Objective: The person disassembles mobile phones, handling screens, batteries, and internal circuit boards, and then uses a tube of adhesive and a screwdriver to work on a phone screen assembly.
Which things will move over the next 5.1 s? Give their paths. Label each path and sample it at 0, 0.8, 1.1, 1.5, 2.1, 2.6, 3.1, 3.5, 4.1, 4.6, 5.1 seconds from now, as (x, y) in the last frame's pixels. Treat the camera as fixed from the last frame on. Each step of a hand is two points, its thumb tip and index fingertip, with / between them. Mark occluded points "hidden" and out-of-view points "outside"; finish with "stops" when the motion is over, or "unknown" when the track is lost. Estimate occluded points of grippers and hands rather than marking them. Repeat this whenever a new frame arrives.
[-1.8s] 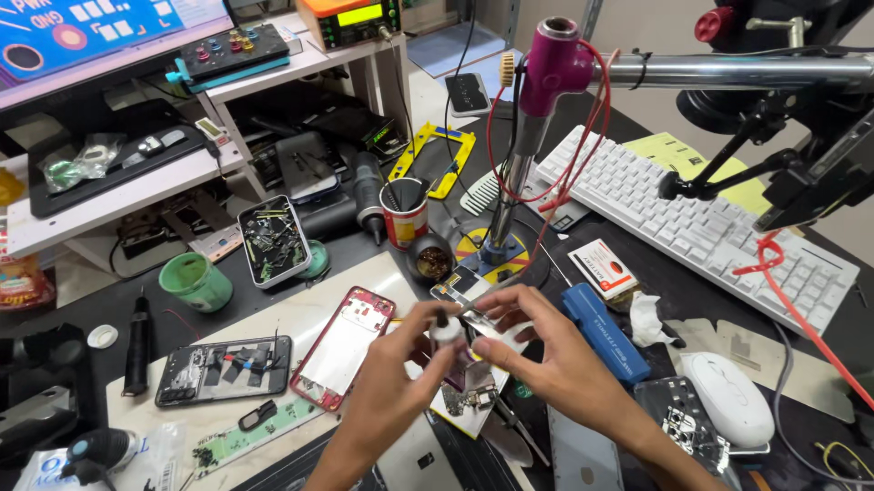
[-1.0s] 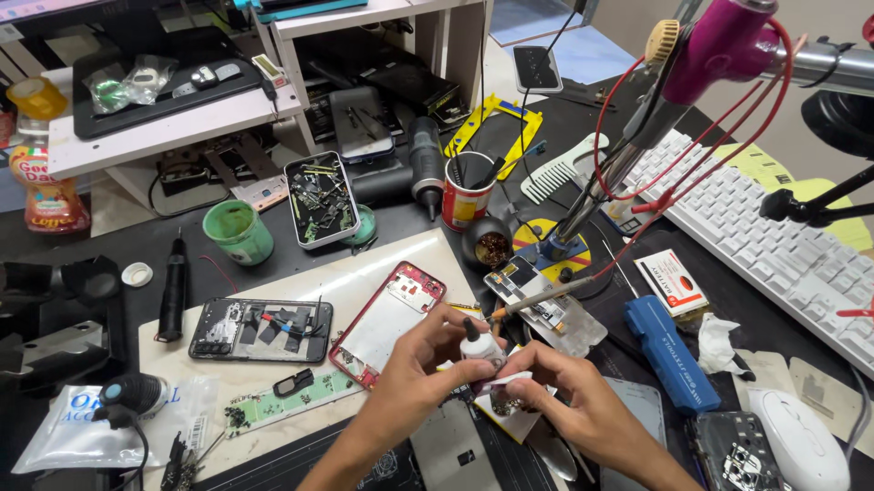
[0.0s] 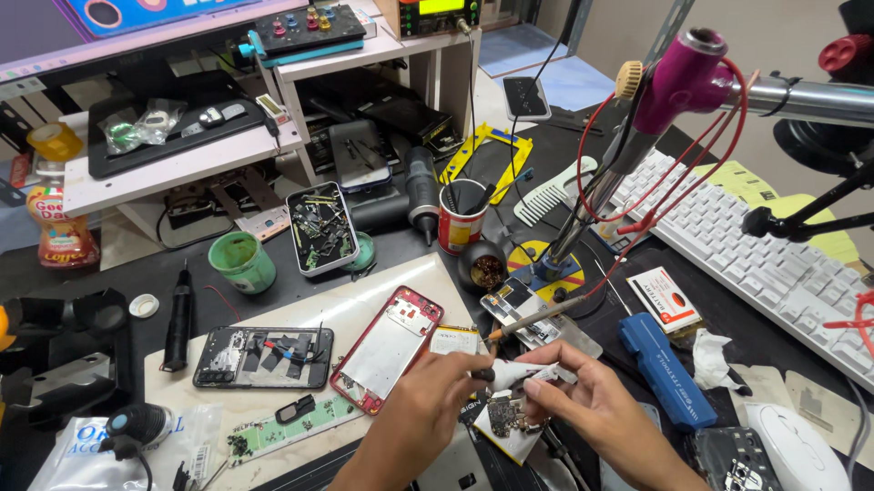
white and purple adhesive tube: (519, 374) (523, 392) (522, 393) (539, 363) (516, 366) (411, 326) (462, 378) (473, 389) (448, 368) (464, 379) (440, 368)
small black tube cap: (482, 374) (484, 392) (482, 390) hidden hidden hidden hidden hidden hidden hidden hidden
left hand: (476, 391)/(487, 361) (482, 390)/(477, 411) (469, 375)/(465, 422) (446, 343)/(436, 388) (517, 427)/(500, 376) (400, 341)/(439, 322) (454, 395)/(476, 337) (469, 404)/(473, 328) (435, 360)/(458, 330) (458, 404)/(465, 331) (426, 381)/(461, 321)
right hand: (532, 384)/(518, 371) (528, 405)/(537, 380) (532, 417)/(542, 385) (565, 389)/(547, 360) (528, 387)/(521, 363) (484, 445)/(480, 436) (453, 446)/(460, 468) (466, 451)/(458, 468) (462, 447)/(444, 458) (466, 443)/(452, 461) (457, 447)/(438, 457)

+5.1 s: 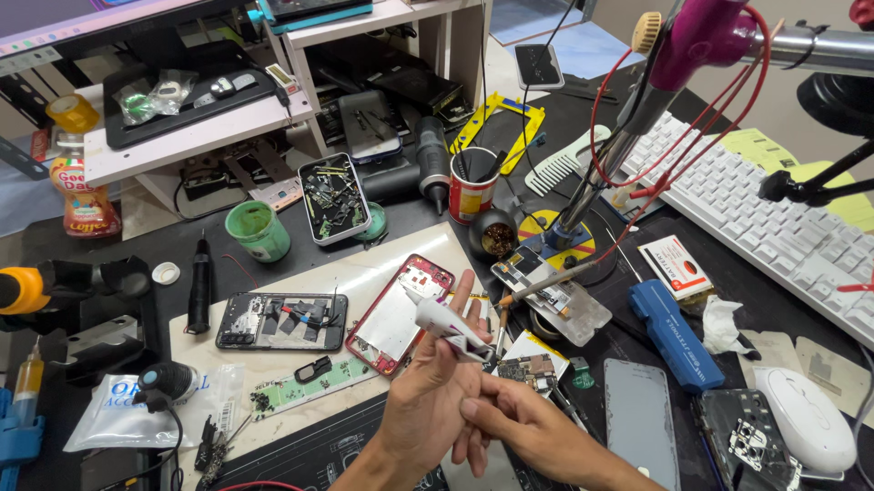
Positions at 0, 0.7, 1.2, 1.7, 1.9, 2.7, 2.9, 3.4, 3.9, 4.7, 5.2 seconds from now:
white and purple adhesive tube: (449, 329) (471, 341) (422, 311) (391, 326) (376, 310) (383, 337) (381, 337) (382, 334) (382, 336) (385, 335) (390, 334)
blue electric screwdriver tool: (675, 336) (675, 336) (654, 306) (713, 338) (700, 391) (544, 414) stops
left hand: (436, 340)/(469, 284) (464, 359)/(487, 303) (409, 321)/(448, 327) (384, 342)/(415, 343) (375, 339)/(401, 323) (363, 363)/(402, 350) (381, 351)/(407, 344) (367, 356)/(405, 344) (388, 352)/(408, 347) (401, 351)/(412, 344) (401, 353)/(415, 344)
right hand: (467, 405)/(448, 416) (470, 414)/(469, 435) (629, 322)/(671, 273) (695, 332)/(702, 308) (685, 410)/(670, 349) (527, 430)/(529, 368) (524, 430)/(530, 366) (528, 432)/(532, 367) stops

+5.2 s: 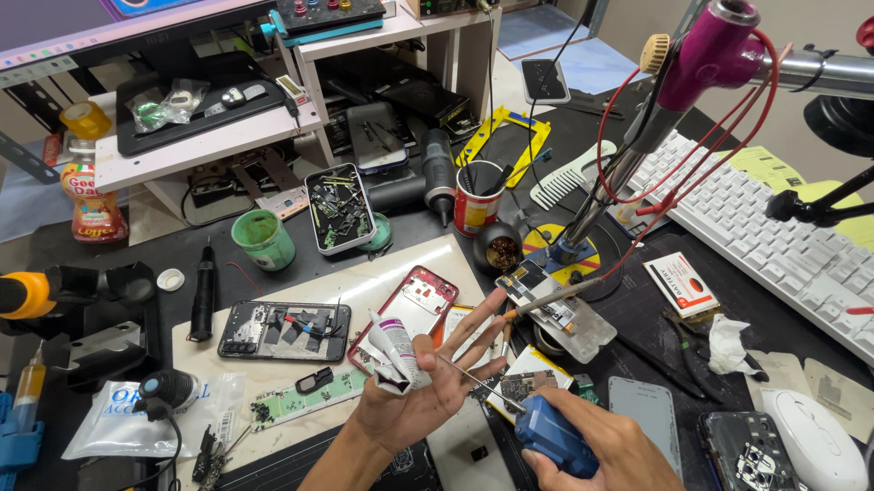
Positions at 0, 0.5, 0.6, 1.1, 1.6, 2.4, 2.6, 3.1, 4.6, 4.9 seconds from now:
white and purple adhesive tube: (395, 352) (390, 349) (390, 349) (393, 349) (391, 345) (391, 343) (391, 330) (386, 318) (389, 313) (394, 314)
left hand: (405, 372)/(419, 363) (384, 380)/(412, 363) (393, 374)/(414, 360) (400, 371)/(415, 361) (405, 373)/(414, 358) (370, 385)/(415, 356) (381, 362)/(418, 338) (377, 341)/(410, 320) (384, 334)/(416, 316) (386, 336)/(421, 317)

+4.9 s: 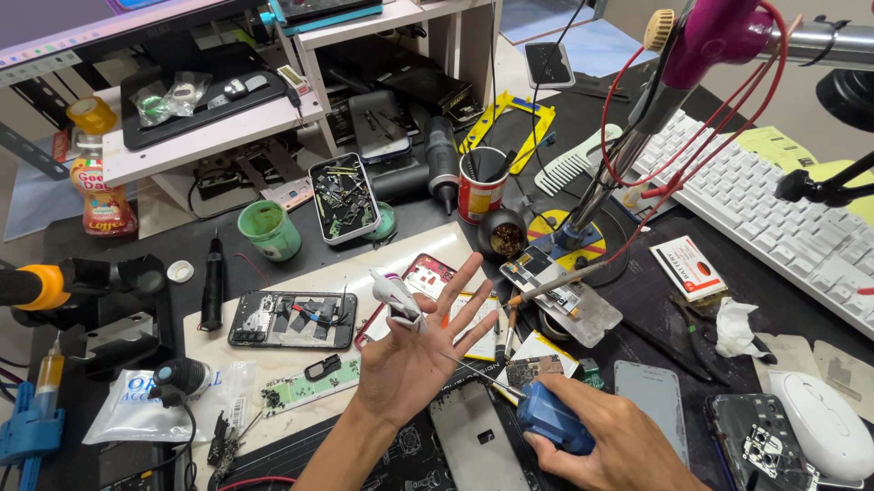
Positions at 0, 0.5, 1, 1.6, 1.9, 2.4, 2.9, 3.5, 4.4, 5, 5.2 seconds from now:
white and purple adhesive tube: (396, 299) (397, 297) (396, 299) (457, 308) (510, 348) (525, 360) (518, 347) (529, 373) (665, 315) (708, 309) (694, 315)
blue electric screwdriver tool: (553, 417) (547, 431) (546, 431) (732, 384) (723, 315) (693, 305) (673, 311) (685, 332) stops
grey phone screen assembly: (474, 436) (474, 436) (474, 436) (474, 436) (474, 436) (474, 436) (474, 436) (474, 436) (476, 452) (477, 445) (531, 420)
left hand: (389, 320)/(423, 301) (389, 317)/(425, 299) (389, 321)/(426, 303) (457, 323)/(489, 309) (512, 368)/(514, 345) (531, 378)/(508, 377) (522, 369)/(507, 361) (526, 414)/(529, 384) (423, 464)/(475, 395) (452, 482)/(441, 373) (508, 458)/(500, 357)
right hand: (538, 446)/(539, 378) (533, 460)/(530, 389) (535, 461)/(532, 389) (705, 406)/(726, 353) (693, 323)/(729, 308) (667, 315)/(703, 275) (649, 326)/(683, 276) (550, 424)/(548, 388) (684, 348)/(680, 296) (734, 335)/(720, 310) (704, 342)/(685, 303)

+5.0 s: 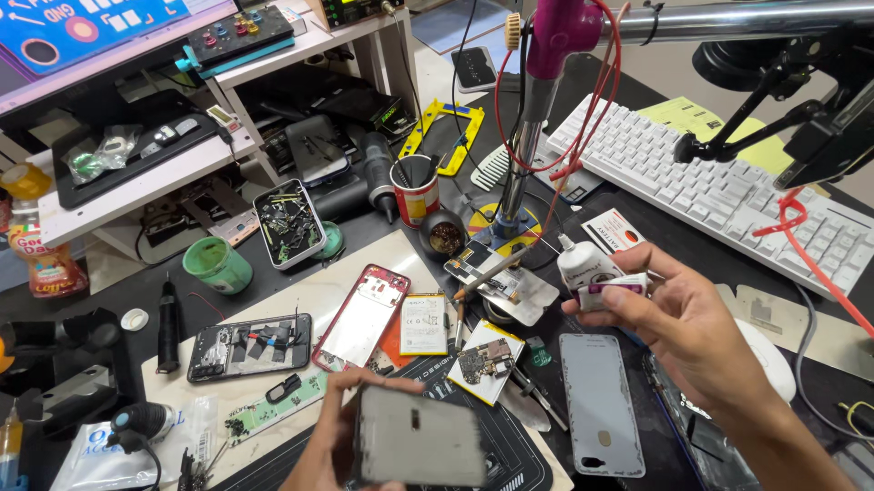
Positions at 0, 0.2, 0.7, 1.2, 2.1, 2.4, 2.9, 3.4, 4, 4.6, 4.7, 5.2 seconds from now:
white and purple adhesive tube: (594, 276) (584, 282) (485, 390) (507, 402) (491, 449) (533, 375) (605, 314) (547, 317) hidden hidden hidden hidden
grey phone screen assembly: (421, 439) (470, 406) (475, 424) (458, 416) (450, 412) (469, 418) (393, 377) (413, 372) (459, 400) (486, 410) (483, 406) (462, 384)
left hand: (392, 477)/(380, 377) (443, 444)/(436, 352) (448, 454)/(464, 364) (440, 466)/(463, 380) (435, 458)/(456, 374) (441, 447)/(459, 370) (434, 408)/(377, 320) (428, 404)/(393, 319) (415, 368)/(489, 372) (448, 384)/(495, 378) (445, 382)/(487, 373) (417, 366)/(469, 357)
right hand: (615, 294)/(605, 274) (593, 305)/(577, 273) (489, 409)/(472, 380) (503, 411)/(485, 387) (499, 433)/(478, 407) (538, 391)/(520, 365) (621, 325)/(588, 304) (547, 330)/(537, 314) (489, 426)/(495, 318) (485, 365)/(493, 358) (485, 365)/(489, 354) (464, 421)/(436, 378)

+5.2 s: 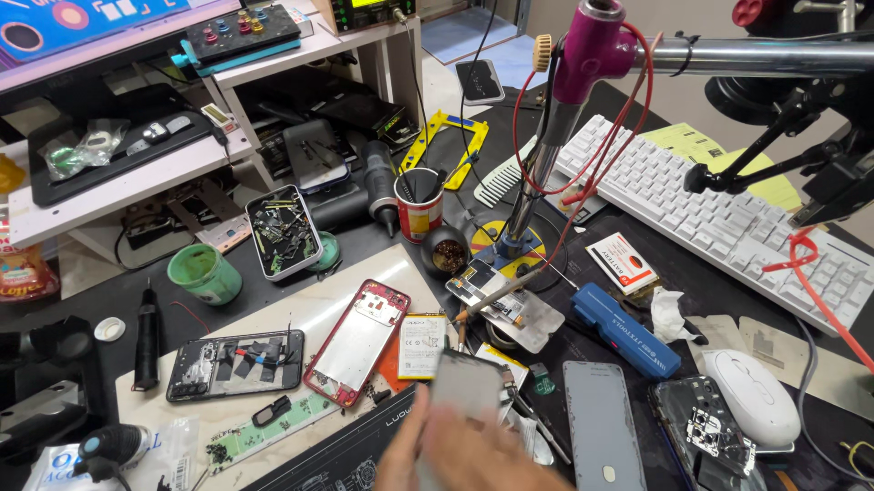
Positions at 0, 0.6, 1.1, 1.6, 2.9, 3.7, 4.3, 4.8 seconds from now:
white and purple adhesive tube: hidden hidden hidden hidden hidden (501, 448) (504, 431) (560, 336)
grey phone screen assembly: (464, 406) (439, 412) (474, 434) (475, 434) (459, 425) (395, 387) (356, 366) (472, 437)
left hand: (418, 386)/(472, 378) (398, 381)/(455, 377) (431, 401)/(476, 377) (432, 393)/(480, 371) (416, 389)/(460, 364) (344, 362)/(416, 348) (304, 350)/(384, 329) (462, 486)/(455, 373)
right hand: (469, 448)/(442, 402) outside/(440, 424) (494, 392)/(510, 335) (465, 419)/(531, 309) (465, 447)/(496, 327) (524, 415)/(511, 396) (545, 447)/(533, 431) (575, 366)/(581, 359)

